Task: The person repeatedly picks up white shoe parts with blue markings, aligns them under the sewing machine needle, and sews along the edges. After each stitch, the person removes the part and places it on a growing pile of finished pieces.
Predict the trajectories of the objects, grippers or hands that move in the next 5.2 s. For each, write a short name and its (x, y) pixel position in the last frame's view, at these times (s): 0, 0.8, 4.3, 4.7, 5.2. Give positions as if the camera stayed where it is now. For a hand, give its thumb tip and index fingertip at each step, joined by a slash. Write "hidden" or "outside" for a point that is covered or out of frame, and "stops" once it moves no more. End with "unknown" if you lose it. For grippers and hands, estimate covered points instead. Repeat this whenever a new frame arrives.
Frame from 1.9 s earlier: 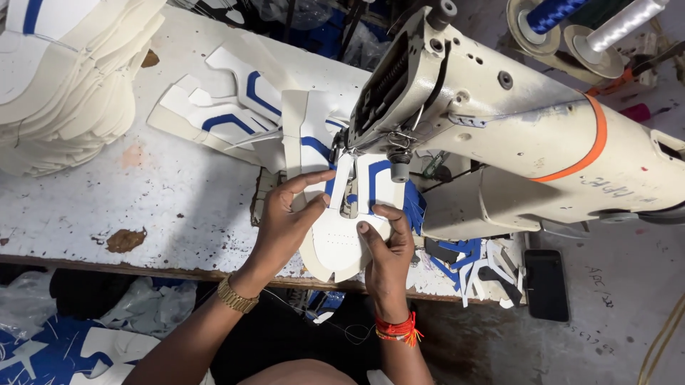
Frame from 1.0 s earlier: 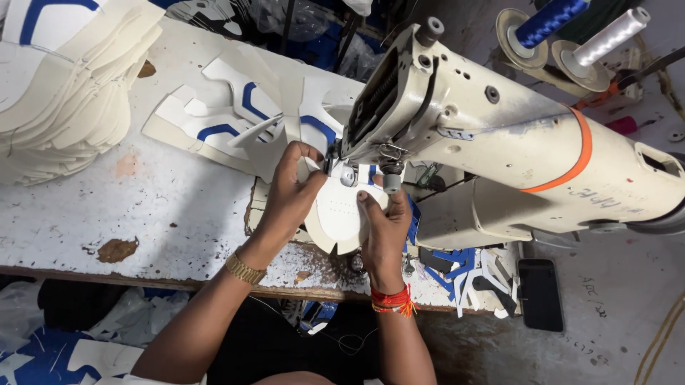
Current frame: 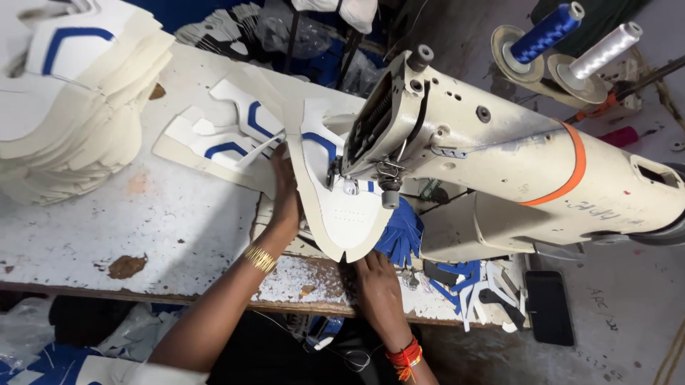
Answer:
white shoe upper with blue stripes: (340, 195) (340, 195) (340, 195) (324, 199) (305, 209)
white shoe upper with blue stripes: (253, 128) (266, 117) (234, 123) stops
black metal scissors: hidden (321, 274) (335, 261) stops
left hand: (301, 161)/(290, 146) (290, 114)/(297, 114) (239, 153)/(242, 139) (324, 176)/(329, 171) (316, 190)/(318, 177)
right hand: (363, 277)/(356, 253) (341, 308)/(333, 280) outside (339, 256)/(342, 218) (342, 225)/(340, 189)

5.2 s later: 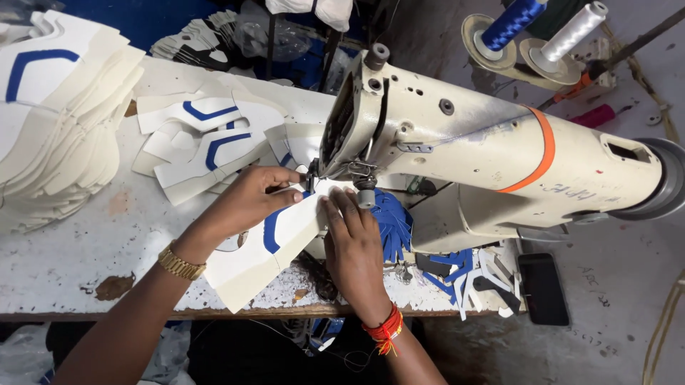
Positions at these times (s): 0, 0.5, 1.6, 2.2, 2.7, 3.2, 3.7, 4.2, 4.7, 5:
white shoe upper with blue stripes: (291, 219) (300, 218) (313, 210) (314, 203) (302, 207) (301, 190) (299, 187) (298, 195) (289, 180) (244, 168)
left hand: (302, 199)/(304, 185) (302, 198)/(302, 176) (309, 233)/(297, 194) (304, 204)/(294, 176) (298, 188)/(308, 166) (300, 214)/(284, 168) (295, 203)/(286, 175) (300, 176)/(303, 161) (302, 166)/(308, 156) (220, 154)/(218, 127)
right hand: (331, 233)/(326, 197) (342, 220)/(325, 184) (342, 240)/(325, 215) (340, 223)/(323, 193) (332, 236)/(316, 198) (337, 231)/(321, 196) (333, 227)/(318, 192) (328, 223)/(326, 186) (337, 221)/(335, 179) (330, 248)/(331, 213)

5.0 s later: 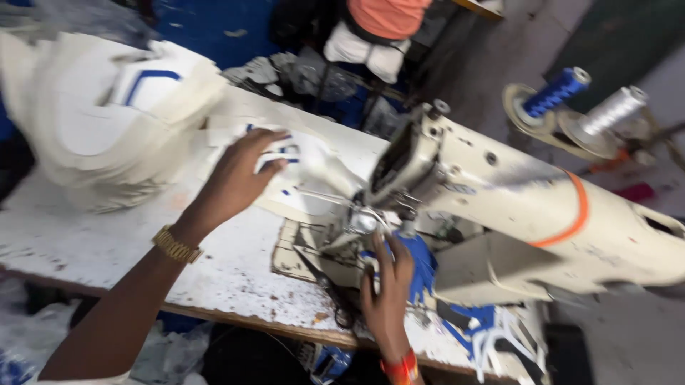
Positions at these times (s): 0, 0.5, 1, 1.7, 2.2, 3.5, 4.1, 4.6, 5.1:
white shoe upper with blue stripes: (305, 184) (319, 196) stops
white shoe upper with blue stripes: (112, 96) (130, 94) (137, 94) (255, 277) (261, 281) (257, 292) stops
blue angled trim strip: hidden hidden hidden hidden hidden (412, 307) (249, 277) stops
left hand: (290, 168)/(291, 145) (171, 141)/(136, 83) (145, 95)/(111, 65) (213, 316)/(185, 296) (240, 304)/(243, 296) (237, 314)/(230, 300) (240, 309)/(238, 300) (240, 306)/(239, 295) (247, 309)/(240, 296)
right hand: (369, 269)/(377, 235) (362, 298)/(364, 278) (379, 283)/(384, 264) (286, 293)/(283, 285) (361, 317)/(351, 307) (418, 316)/(424, 311) (259, 286)/(253, 274) (247, 289)/(244, 279) (250, 288)/(246, 278)

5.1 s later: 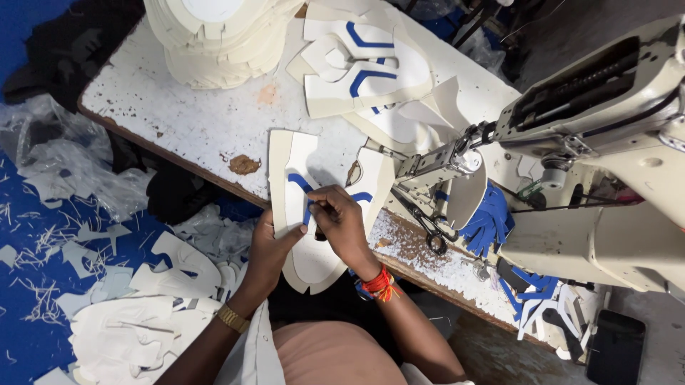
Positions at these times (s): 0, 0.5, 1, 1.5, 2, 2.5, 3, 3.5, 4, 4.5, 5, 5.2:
white shoe upper with blue stripes: (316, 214) (331, 221) (337, 225) (343, 223) (350, 218) (358, 239) (375, 207) (373, 181) (374, 169) (377, 171) (391, 185) (401, 184)
blue angled trim strip: (307, 196) (332, 199) (339, 205) (347, 202) (355, 198) (388, 223) (413, 207) (417, 181) (421, 173) (428, 170) (437, 166) (444, 159)
left hand: (304, 227)/(298, 213) (322, 240)/(316, 221) (331, 241)/(304, 195) (338, 242)/(343, 224) (345, 235)/(352, 220) (344, 252)/(365, 245) (383, 207)/(405, 208) (392, 167)/(407, 176) (393, 156)/(404, 166) (396, 161)/(409, 165) (405, 175)/(421, 168) (411, 167)/(429, 162)
right hand: (313, 209)/(310, 197) (332, 203)/(346, 169) (337, 210)/(334, 192) (346, 206)/(341, 185) (354, 202)/(350, 180) (391, 232)/(390, 203) (427, 211)/(436, 194) (431, 190)/(439, 173) (432, 191)/(446, 168) (438, 184)/(451, 160) (419, 201)/(451, 167) (427, 201)/(455, 165)

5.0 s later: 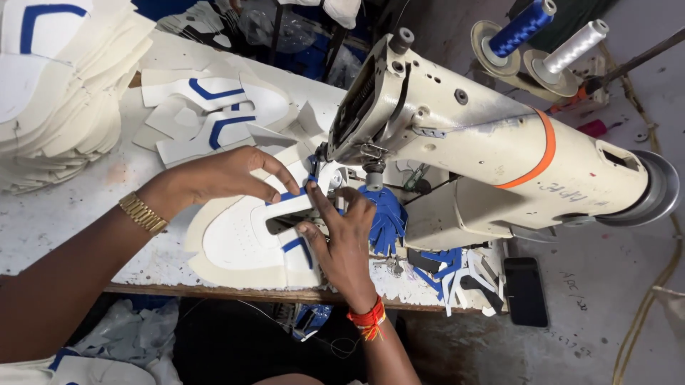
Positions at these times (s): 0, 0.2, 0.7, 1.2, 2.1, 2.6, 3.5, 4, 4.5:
white shoe upper with blue stripes: (278, 137) (278, 137) (278, 137) (278, 137) (278, 137) (278, 137) (278, 137) (262, 157) (263, 142)
white shoe upper with blue stripes: (270, 219) (279, 215) (312, 219) (330, 218) (338, 210) (334, 194) (339, 198) stops
black metal scissors: hidden hidden hidden hidden hidden hidden (338, 261) (332, 257) (321, 270)
blue angled trim strip: (302, 189) (306, 181) (319, 169) (319, 176) (320, 172) (318, 151) stops
left hand: (278, 206)/(294, 194) (283, 197)/(300, 186) (306, 203)/(314, 187) (317, 214)/(321, 194) (320, 209)/(323, 188) (317, 184)/(314, 173) (293, 167)/(289, 152) (285, 146)/(279, 140) (277, 180)/(266, 153)
right hand: (297, 226)/(314, 186) (302, 224)/(316, 184) (323, 216)/(325, 181) (392, 229)/(389, 218) (364, 232)/(373, 216) (364, 204)/(373, 190) (351, 261)/(349, 242) (347, 277)/(345, 254) (328, 323)/(327, 292)

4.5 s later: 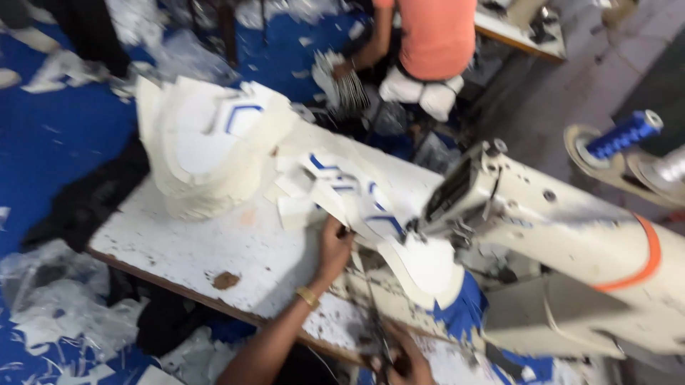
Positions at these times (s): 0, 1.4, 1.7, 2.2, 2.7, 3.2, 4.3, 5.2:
white shoe upper with blue stripes: (348, 198) (341, 183) stops
white shoe upper with blue stripes: (417, 257) (417, 257) (414, 254) (374, 255) (380, 262) (397, 260) (392, 246) (391, 245)
black metal scissors: (379, 326) (386, 314) (386, 314) (386, 314) (386, 314) hidden hidden hidden
blue angled trim strip: (394, 224) (394, 224) hidden hidden hidden (396, 244) (360, 225) (380, 207)
left hand: (353, 232)/(348, 208) (365, 203)/(372, 192) (402, 223)/(408, 224) (389, 244)/(390, 237) (390, 240)/(393, 227) (392, 252)/(386, 234) (383, 253)/(380, 226) (392, 233)/(401, 222)

